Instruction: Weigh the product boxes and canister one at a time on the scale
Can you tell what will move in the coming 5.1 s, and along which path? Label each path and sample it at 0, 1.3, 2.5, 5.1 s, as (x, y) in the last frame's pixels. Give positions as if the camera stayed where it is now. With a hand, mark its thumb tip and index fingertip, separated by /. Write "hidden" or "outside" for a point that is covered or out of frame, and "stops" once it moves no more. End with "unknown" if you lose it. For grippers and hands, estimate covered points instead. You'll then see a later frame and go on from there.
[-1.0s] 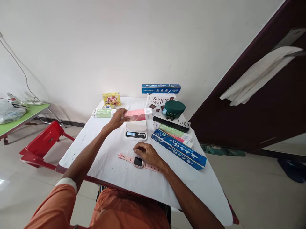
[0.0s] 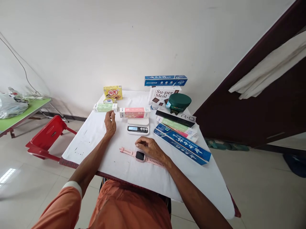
pink and white toothpaste box: (135, 113) (137, 112) (110, 95) (111, 95)
left hand: (113, 112)/(115, 111) (129, 112)/(132, 109) (126, 99)/(127, 92) (112, 111)/(114, 113)

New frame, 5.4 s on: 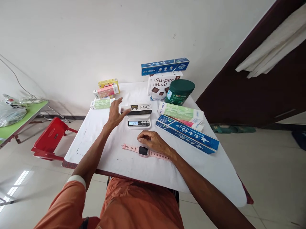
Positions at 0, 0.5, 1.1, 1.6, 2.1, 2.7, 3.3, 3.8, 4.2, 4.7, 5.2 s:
black and white R&O box: (136, 109) (132, 106) (106, 98) stops
long blue toothpaste box: (186, 134) (186, 134) (186, 134) (186, 134) (188, 135) (182, 112) (128, 107) (139, 110) stops
left hand: (129, 109)/(123, 99) (128, 112)/(127, 105) (104, 102)/(104, 95) (163, 120)/(167, 110) (179, 131)/(185, 127) (170, 114)/(176, 105) (124, 113)/(124, 105) (135, 114)/(138, 106) (132, 113)/(137, 107) (125, 108)/(121, 96) (114, 109)/(104, 101)
right hand: (139, 140)/(139, 142) (138, 140)/(138, 142) (139, 139)/(139, 142) (139, 140)/(140, 142) (139, 142)/(135, 136) (139, 140)/(139, 142) stops

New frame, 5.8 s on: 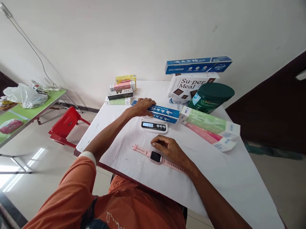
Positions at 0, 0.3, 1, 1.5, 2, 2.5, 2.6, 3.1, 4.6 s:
long blue toothpaste box: (156, 111) (133, 103) (121, 104) (117, 105) stops
light green toothpaste box: (208, 122) (208, 122) (208, 122) (208, 122) (207, 120) (155, 110) (154, 111) (154, 112) (144, 103)
left hand: (151, 116)/(155, 107) (132, 109)/(133, 99) (121, 108)/(122, 99) (185, 118)/(191, 106) (187, 121)/(192, 110) (146, 113)/(145, 105) (145, 114)/(145, 107) (145, 117)/(144, 104) (138, 109)/(139, 99)

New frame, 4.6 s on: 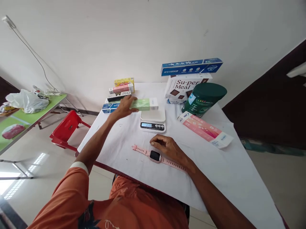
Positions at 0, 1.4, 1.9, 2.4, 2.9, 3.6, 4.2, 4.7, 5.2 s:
light green toothpaste box: (142, 104) (118, 99) stops
pink and white toothpaste box: (203, 129) (208, 128) (182, 105) (154, 110) (151, 111) (151, 111) (155, 111) (121, 91) (121, 88)
left hand: (136, 110)/(137, 101) (195, 127)/(205, 124) (171, 111)/(178, 101) (149, 114)/(151, 106) (136, 109)/(135, 101) (142, 115)/(137, 104) (148, 114)/(149, 107) (118, 96)/(117, 90) (123, 92)/(121, 84)
right hand: (151, 143)/(151, 145) (154, 144)/(160, 146) (152, 143)/(152, 144) stops

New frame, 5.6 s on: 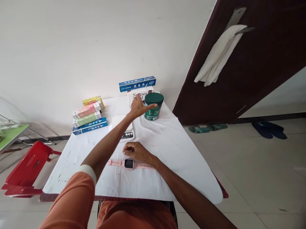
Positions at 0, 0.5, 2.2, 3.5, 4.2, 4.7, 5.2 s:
dark green canister: (153, 106) (154, 106) (118, 115) (119, 114) (110, 99) (110, 103) (109, 103)
left hand: (156, 105)/(141, 94) (164, 106)/(148, 97) unknown
right hand: (124, 153)/(125, 154) (125, 156)/(134, 152) (124, 153)/(125, 155) stops

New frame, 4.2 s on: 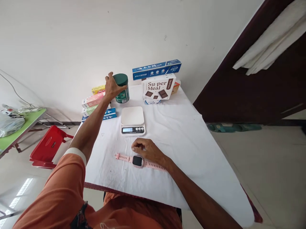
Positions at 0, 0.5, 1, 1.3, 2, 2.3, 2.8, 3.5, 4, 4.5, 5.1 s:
long blue toothpaste box: (156, 70) (156, 70) (156, 70) (157, 68) (133, 110) (132, 114) (131, 115) (131, 115) (132, 115) (118, 117) (95, 114)
left hand: (127, 87)/(115, 72) (125, 90)/(117, 81) (153, 72)/(146, 62) (150, 72)/(147, 66) (124, 114)/(121, 108) (126, 118)/(124, 112) (106, 121)/(92, 111) (121, 124)/(111, 108) (122, 122)/(120, 112) (110, 123)/(106, 114) (90, 122)/(85, 115)

